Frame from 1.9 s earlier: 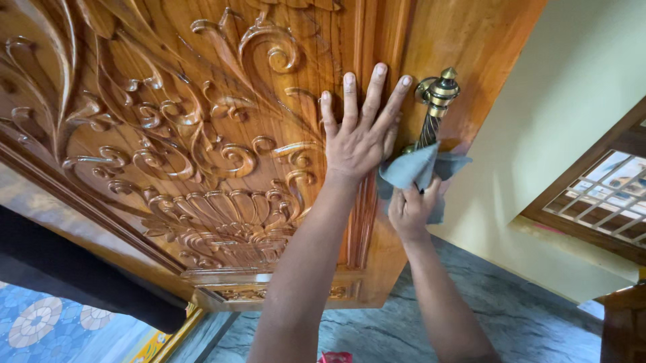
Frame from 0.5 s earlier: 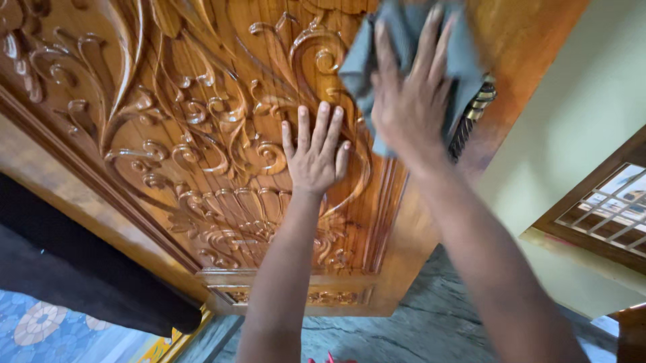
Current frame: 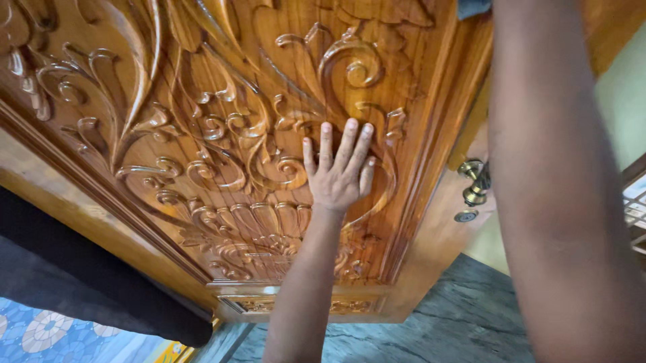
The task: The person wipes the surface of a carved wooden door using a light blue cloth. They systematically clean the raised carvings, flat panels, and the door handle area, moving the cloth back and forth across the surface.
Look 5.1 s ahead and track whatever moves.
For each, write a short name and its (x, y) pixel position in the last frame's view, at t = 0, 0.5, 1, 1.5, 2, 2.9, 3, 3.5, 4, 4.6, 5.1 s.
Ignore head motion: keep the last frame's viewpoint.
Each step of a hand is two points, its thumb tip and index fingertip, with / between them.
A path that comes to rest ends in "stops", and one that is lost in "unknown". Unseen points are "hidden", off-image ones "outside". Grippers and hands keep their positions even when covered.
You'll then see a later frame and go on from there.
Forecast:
light blue cloth: (454, 75) (458, 72) (433, 170) (426, 222) (414, 235) (422, 186) (427, 144) (380, 142) (357, 121) (376, 94) (396, 72)
left hand: (370, 155)/(367, 126) (369, 156)/(368, 127) (368, 160)/(373, 129) (368, 160)/(369, 129) (368, 163)/(369, 133) (376, 177)/(365, 137) (378, 178)/(368, 138) (391, 170)/(393, 145) (396, 106)/(365, 67) (418, 87)/(388, 36) (394, 16)/outside

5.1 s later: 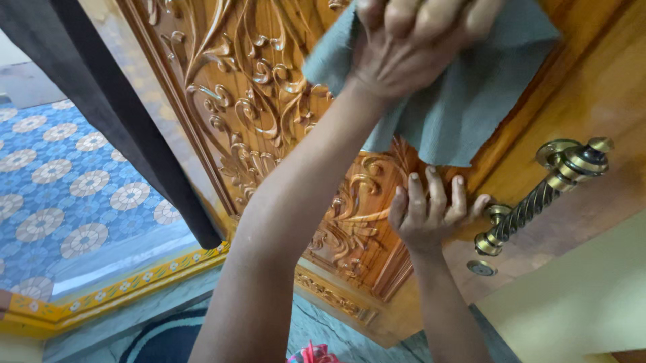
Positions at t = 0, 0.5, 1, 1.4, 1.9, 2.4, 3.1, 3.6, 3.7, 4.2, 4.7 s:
light blue cloth: (439, 76) (413, 97) (360, 193) (361, 181) (335, 146) (325, 137) (289, 158) (235, 39) (240, 38) (275, 93) (284, 145)
left hand: (459, 17)/(475, 2) (461, 111)/(437, 51) (391, 220)/(387, 187) (387, 192)/(390, 166) (346, 150)/(350, 117) (341, 130)/(337, 87) (307, 138)/(306, 136) outside (260, 18)/outside (312, 124)/(304, 89) (306, 167)/(310, 157)
right hand: (402, 189)/(416, 176) (397, 200)/(418, 191) (396, 202)/(415, 194) (399, 191)/(414, 170) (426, 177)/(460, 169) (419, 193)/(448, 186) (416, 200)/(447, 193) (419, 193)/(452, 187) (419, 193)/(451, 187) (393, 171)/(420, 161) (342, 153)/(359, 137)

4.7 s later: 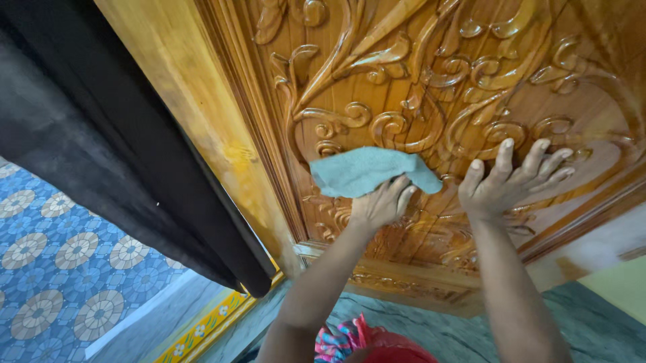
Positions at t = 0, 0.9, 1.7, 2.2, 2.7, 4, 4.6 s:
light blue cloth: (371, 171) (303, 92) (327, 210) (346, 181) (409, 205) (253, 113) (171, 82)
left hand: (413, 188)/(409, 175) (351, 106)/(318, 65) (347, 217)/(337, 193) (384, 176)/(369, 149) (441, 212)/(440, 191) (284, 108)/(263, 79) (199, 78)/(184, 41)
right hand: (479, 162)/(512, 139) (478, 168)/(505, 145) (478, 168)/(504, 144) (472, 169)/(501, 144) (470, 177)/(491, 152) (412, 165)/(433, 145) (256, 148)/(270, 142)

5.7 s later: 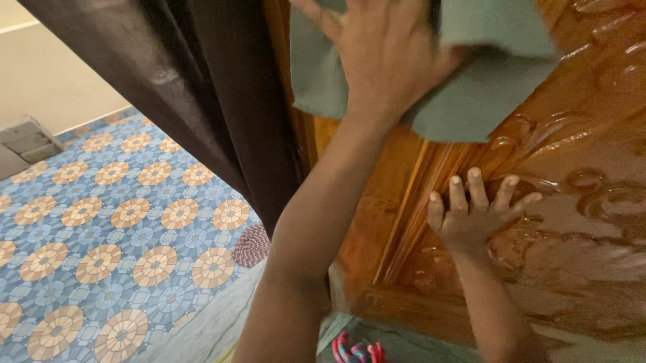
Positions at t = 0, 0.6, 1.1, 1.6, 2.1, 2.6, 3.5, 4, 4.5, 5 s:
light blue cloth: hidden (371, 217) (366, 233) (389, 190) (372, 205) (402, 192) (405, 241) (482, 204) (490, 228) (568, 217)
right hand: (439, 197)/(458, 175) (437, 194)/(453, 171) (434, 192)/(451, 169) (442, 213)/(458, 194) (383, 244)/(381, 233) (390, 201)/(413, 169) (392, 236)/(401, 227) (437, 183)/(511, 170) (463, 206)/(501, 185) (509, 181)/(559, 156)

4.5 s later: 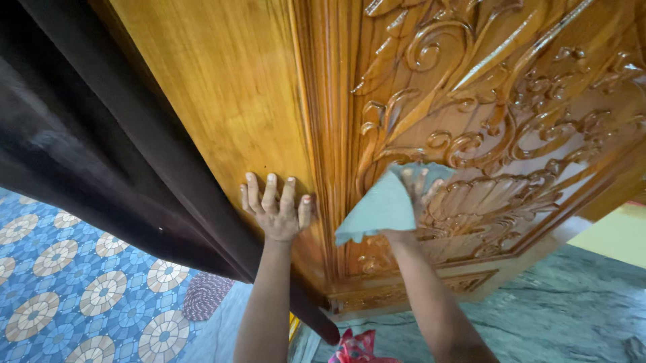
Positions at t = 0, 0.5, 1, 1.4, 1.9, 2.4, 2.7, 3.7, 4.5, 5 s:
light blue cloth: (392, 202) (438, 176) (384, 132) (448, 107) (478, 88) (410, 102) (495, 54) (464, 136) (573, 82) (564, 105)
left hand: (306, 195)/(290, 177) (307, 193)/(293, 177) (305, 198)/(292, 177) (306, 197)/(293, 178) (309, 197)/(293, 180) (330, 176)/(309, 162) (422, 161)/(414, 135) (437, 172)/(417, 146) (428, 169)/(421, 142) (431, 167)/(423, 140)
right hand: (367, 190)/(388, 164) (392, 159)/(417, 130) (338, 134)/(354, 99) (391, 96)/(435, 45) (432, 59)/(469, 9) (375, 123)/(362, 88) (472, 52)/(484, 8) (421, 174)/(416, 135) (504, 89)/(537, 50) (506, 104)/(522, 86)

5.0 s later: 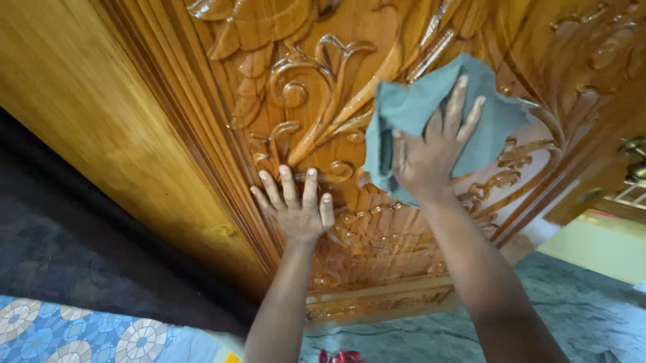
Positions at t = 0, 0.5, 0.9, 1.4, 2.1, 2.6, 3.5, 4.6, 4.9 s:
light blue cloth: (442, 126) (422, 118) (489, 75) (530, 64) (421, 184) (580, 69) (578, 80) (496, 234) (557, 178)
left hand: (324, 193)/(310, 167) (355, 170)/(332, 148) (388, 175)/(378, 150) (384, 169)/(368, 146) (369, 161)/(355, 145) (376, 164)/(354, 140) (376, 172)/(353, 150) (379, 189)/(358, 169) (381, 190)/(359, 170)
right hand: (387, 128)/(403, 108) (370, 137)/(382, 124) (422, 83)/(437, 52) (475, 66)/(490, 40) (400, 185)/(402, 164) (534, 51)/(614, 16) (536, 77)/(586, 30) (502, 214)/(523, 215) (554, 165)/(575, 168)

